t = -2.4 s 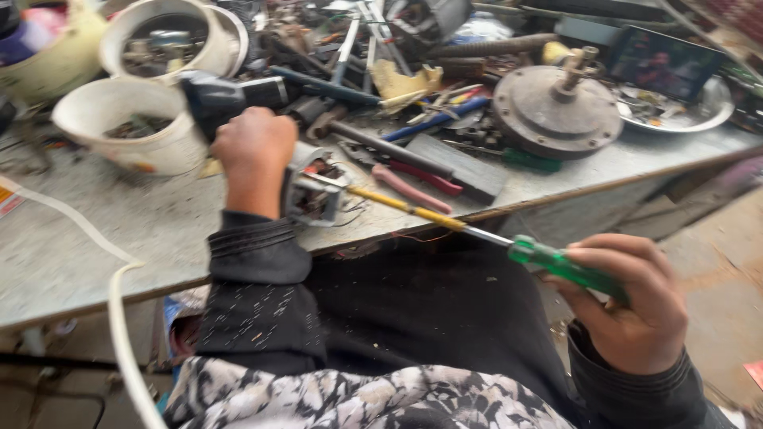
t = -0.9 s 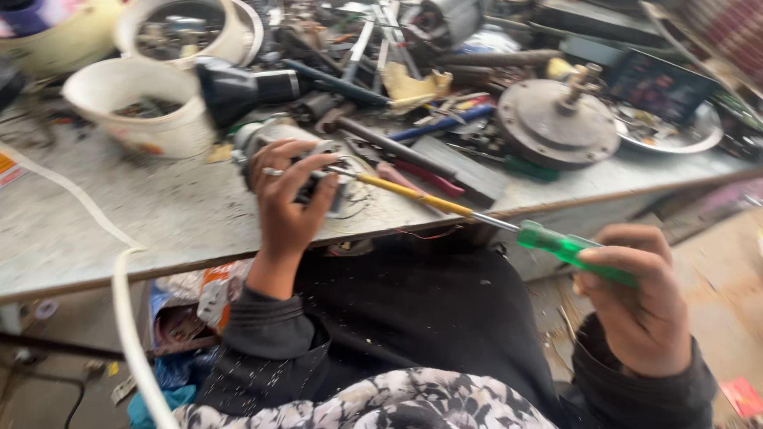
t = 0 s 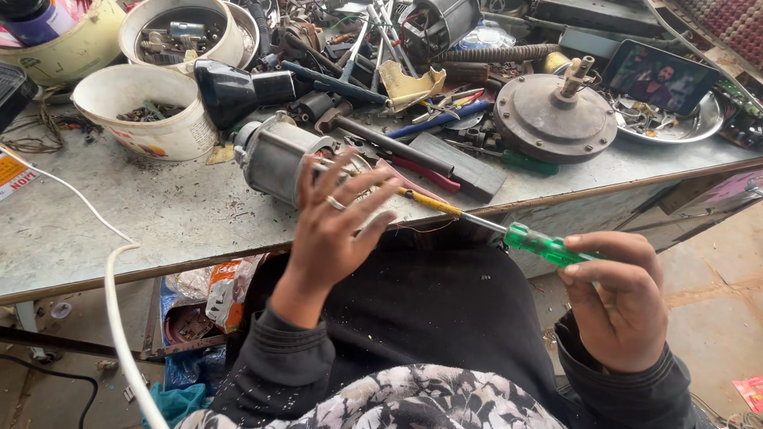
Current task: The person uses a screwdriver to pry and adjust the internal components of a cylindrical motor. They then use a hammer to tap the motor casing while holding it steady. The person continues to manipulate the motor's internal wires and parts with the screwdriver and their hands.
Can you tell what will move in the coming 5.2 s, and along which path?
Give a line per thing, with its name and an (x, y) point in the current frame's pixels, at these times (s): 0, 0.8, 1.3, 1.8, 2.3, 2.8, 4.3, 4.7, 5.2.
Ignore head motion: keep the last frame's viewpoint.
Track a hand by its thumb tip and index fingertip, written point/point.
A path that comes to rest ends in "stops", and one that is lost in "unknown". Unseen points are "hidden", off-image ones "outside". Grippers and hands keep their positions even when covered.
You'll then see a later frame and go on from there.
green-handled screwdriver with yellow shaft: (475, 220) (461, 218) (451, 207) (452, 208) (442, 223) (440, 230) (508, 197) stops
gray cylindrical motor: (298, 166) (273, 163) (273, 157) (275, 155) (277, 163) (290, 157) (288, 158) stops
left hand: (389, 209)/(390, 182) (377, 191)/(381, 176) (380, 183)/(384, 167) (354, 161)/(351, 131) (287, 153)/(300, 129) (294, 162)/(302, 141) (305, 143)/(307, 138) (302, 138)/(311, 132) (304, 139)/(305, 127)
right hand: (562, 271)/(580, 263) (542, 260)/(552, 240) (536, 253)/(537, 227) (523, 266)/(527, 228) (518, 277)/(517, 236) (510, 279)/(512, 243) (575, 257)/(580, 225) (589, 250)/(602, 226) (582, 249)/(592, 216)

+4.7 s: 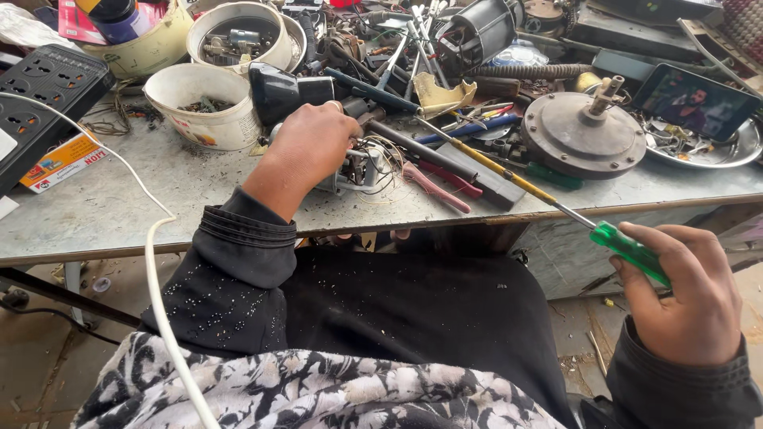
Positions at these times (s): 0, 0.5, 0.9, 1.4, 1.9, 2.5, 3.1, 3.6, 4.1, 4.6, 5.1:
green-handled screwdriver with yellow shaft: (546, 199) (541, 199) (536, 199) (534, 196) (533, 197) (537, 197) (537, 194) (534, 197) (507, 191) (505, 184) (504, 185)
left hand: (346, 140)/(355, 136) (348, 141)/(350, 131) (352, 143)/(353, 133) (344, 138)/(355, 134) (350, 142)/(356, 132) (353, 140)/(352, 121) (344, 142)/(350, 135) (346, 144)/(350, 132) (344, 145)/(344, 132) (351, 142)/(351, 132) (349, 144)/(350, 138)
right hand: (619, 260)/(632, 236) (612, 258)/(623, 225) (604, 255)/(613, 220) (600, 251)/(608, 224) (600, 251)/(606, 221) (602, 251)/(609, 218) (603, 249)/(610, 216) (597, 249)/(603, 216) (556, 237)/(560, 212) stops

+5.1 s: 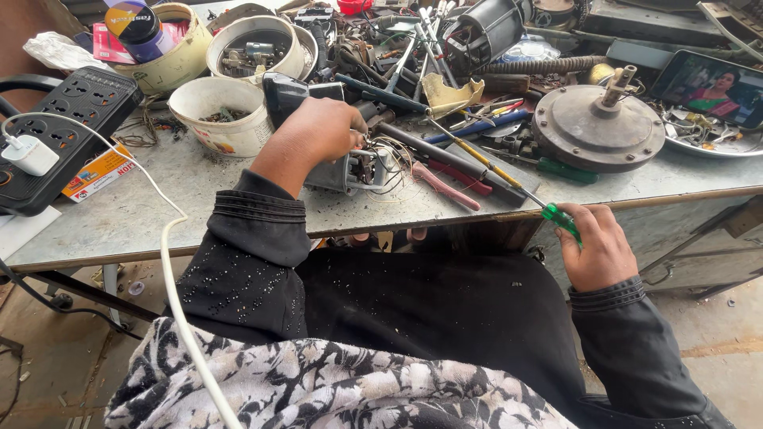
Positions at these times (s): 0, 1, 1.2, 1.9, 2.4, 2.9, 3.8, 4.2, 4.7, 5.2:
gray cylindrical motor: (335, 163) (335, 165) (337, 164) (336, 163) (335, 163) (339, 151) (338, 159) (331, 165) (322, 174) (323, 191)
left hand: (355, 145)/(357, 139) (357, 150)/(357, 144) (355, 152)/(357, 145) (355, 147)/(358, 142) (352, 143)/(358, 139) (295, 85)/(294, 80) (377, 131)/(362, 125) (342, 158)/(346, 131) (333, 189)/(345, 155) (334, 140)/(329, 134)

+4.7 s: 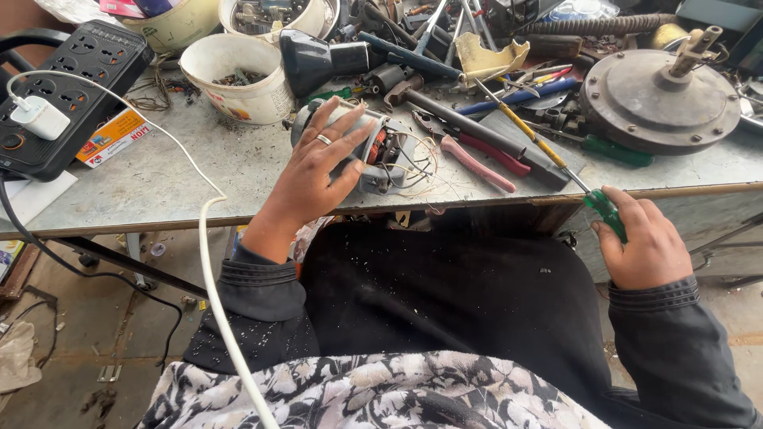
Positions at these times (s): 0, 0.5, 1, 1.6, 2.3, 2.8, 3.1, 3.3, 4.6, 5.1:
green-handled screwdriver with yellow shaft: (554, 157) (555, 157) (579, 131) (557, 95) (567, 117) stops
gray cylindrical motor: (346, 147) (347, 166) (348, 153) (352, 137) stops
dark metal claw hammer: (455, 119) (455, 119) (455, 119) (455, 119) (450, 115) (518, 70) (489, 124) (641, 56) (493, 139) (508, 173)
left hand: (358, 164)/(373, 126) (361, 109)/(355, 101) (339, 90)/(336, 96) (332, 98)/(335, 94) (336, 104)/(339, 107) (325, 109)/(325, 87) (328, 107)/(332, 96) (327, 109)/(331, 97) (322, 106)/(329, 94) (343, 75)/(329, 85)
right hand: (596, 225)/(608, 188) (596, 226)/(611, 189) (607, 218)/(630, 185) (599, 148)/(605, 118) (477, 145)/(483, 122) (531, 131)/(533, 110) (521, 178)/(525, 125) (610, 121)/(575, 132) (510, 210)/(512, 148) (522, 217)/(536, 161)

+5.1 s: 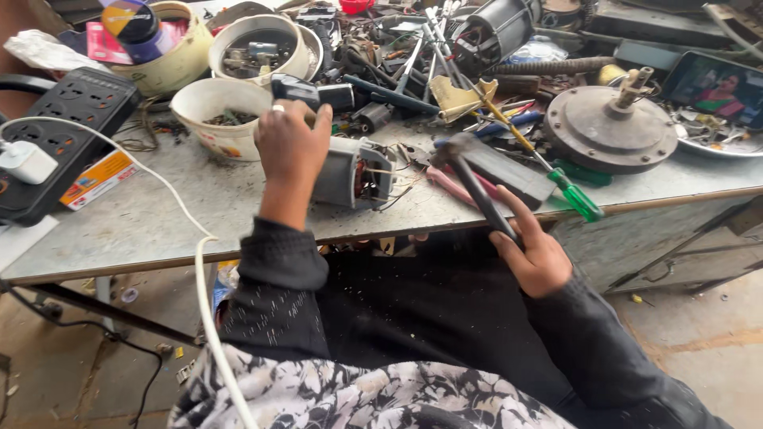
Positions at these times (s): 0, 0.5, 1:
dark metal claw hammer: (482, 198) (456, 162) (456, 162)
left hand: (327, 113)/(313, 122) (348, 121)/(330, 131) (344, 120)/(328, 129)
right hand: (498, 237)/(506, 186) (505, 172)/(498, 150) (564, 194)/(563, 157)

